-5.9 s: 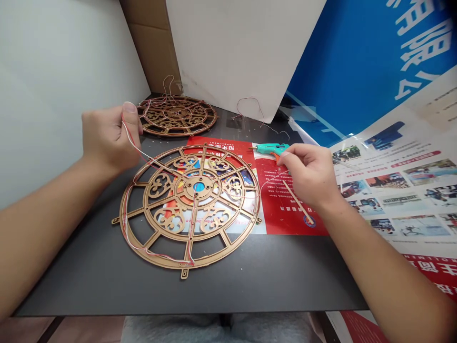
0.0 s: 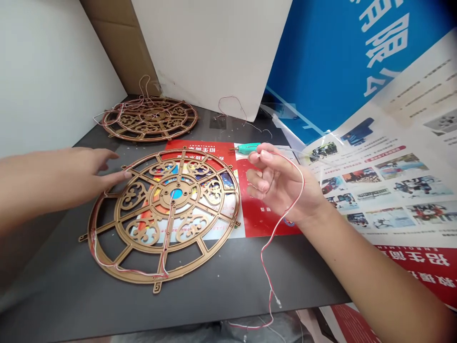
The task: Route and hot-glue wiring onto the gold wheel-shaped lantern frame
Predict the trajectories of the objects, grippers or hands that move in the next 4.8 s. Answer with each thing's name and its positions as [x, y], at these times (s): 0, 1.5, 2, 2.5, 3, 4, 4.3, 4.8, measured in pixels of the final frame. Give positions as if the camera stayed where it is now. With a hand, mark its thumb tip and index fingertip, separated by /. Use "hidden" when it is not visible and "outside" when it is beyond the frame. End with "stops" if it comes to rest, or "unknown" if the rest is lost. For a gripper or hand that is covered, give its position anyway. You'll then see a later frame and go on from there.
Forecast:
gold wheel-shaped lantern frame: [174, 202] [181, 189] stops
red and white LED wire: [289, 210] [255, 216] [238, 229] [233, 225] [226, 219] [229, 226] [226, 227] [229, 230]
right hand: [250, 151]/[253, 153] [215, 188]/[228, 177] [210, 214]/[213, 216] [216, 209]/[209, 221] [211, 205]/[212, 187] [205, 214]/[219, 220] [208, 208]/[219, 222] [222, 248]/[226, 237]

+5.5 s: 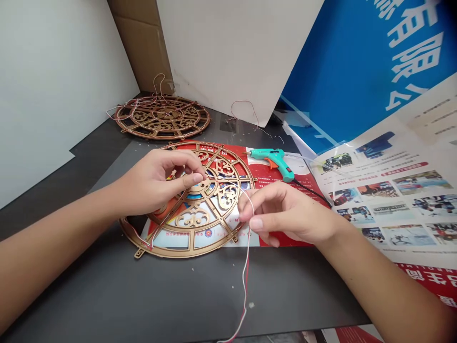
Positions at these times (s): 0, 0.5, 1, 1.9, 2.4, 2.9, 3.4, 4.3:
red and white LED wire: [251, 224] [248, 219] [255, 218] [275, 228] [275, 221] [276, 219] [279, 218] [279, 223]
left hand: [213, 176]/[195, 185] [206, 170]/[190, 177] [204, 170]/[193, 177] [202, 169]/[187, 179] [215, 233]/[212, 241] [224, 223]/[220, 230] [215, 195]/[222, 195] [225, 215]/[235, 230]
right hand: [246, 248]/[244, 222] [233, 211]/[232, 198] [240, 192]/[241, 195] [242, 202]/[254, 200] [246, 192]/[253, 194] [249, 186]/[257, 191] [250, 186]/[265, 193] [251, 188]/[264, 193]

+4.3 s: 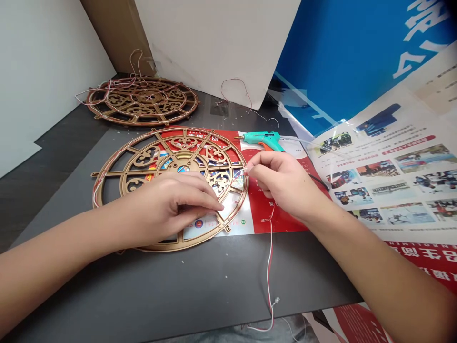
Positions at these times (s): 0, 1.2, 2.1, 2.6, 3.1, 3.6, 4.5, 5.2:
red and white LED wire: [272, 210] [273, 211] [276, 208] [272, 205] [271, 204] [269, 204] [271, 200] [265, 206]
left hand: [214, 205]/[226, 219] [214, 203]/[214, 214] [198, 207]/[218, 205] unknown
right hand: [242, 174]/[256, 178] [239, 177]/[249, 182] [239, 176]/[251, 180] [242, 166]/[254, 173] [243, 165]/[255, 171] [239, 163]/[253, 170] [239, 159]/[253, 168] [224, 161]/[246, 169]

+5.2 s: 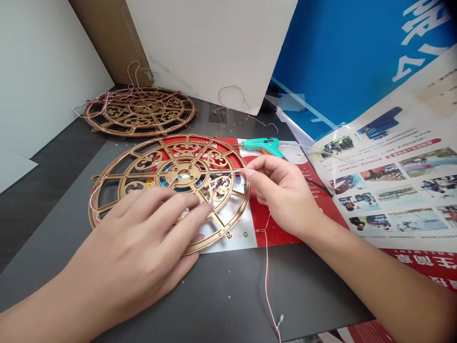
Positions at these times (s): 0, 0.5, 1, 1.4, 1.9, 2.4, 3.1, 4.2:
red and white LED wire: [268, 219] [267, 221] [267, 222] [271, 221] [276, 227] [278, 231] [277, 230] [281, 264]
right hand: [224, 173]/[247, 179] [225, 172]/[247, 178] [229, 178]/[244, 180] [244, 182]/[254, 186] [247, 194]/[272, 198] [248, 199]/[269, 202] [251, 213]/[260, 208] [222, 211]/[219, 220]

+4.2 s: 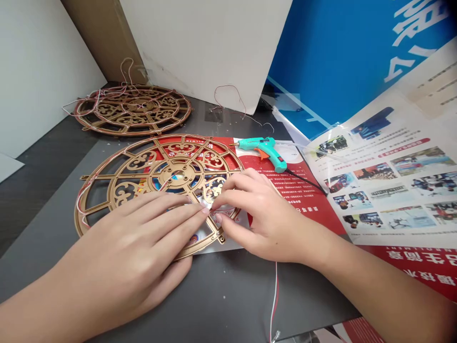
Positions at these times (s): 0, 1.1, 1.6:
red and white LED wire: [276, 264] [258, 210] [260, 212]
left hand: [181, 238]/[209, 218] [180, 247]/[205, 225] [177, 243]/[203, 228]
right hand: [217, 212]/[214, 221] [278, 154]/[286, 150] [266, 155]/[271, 154]

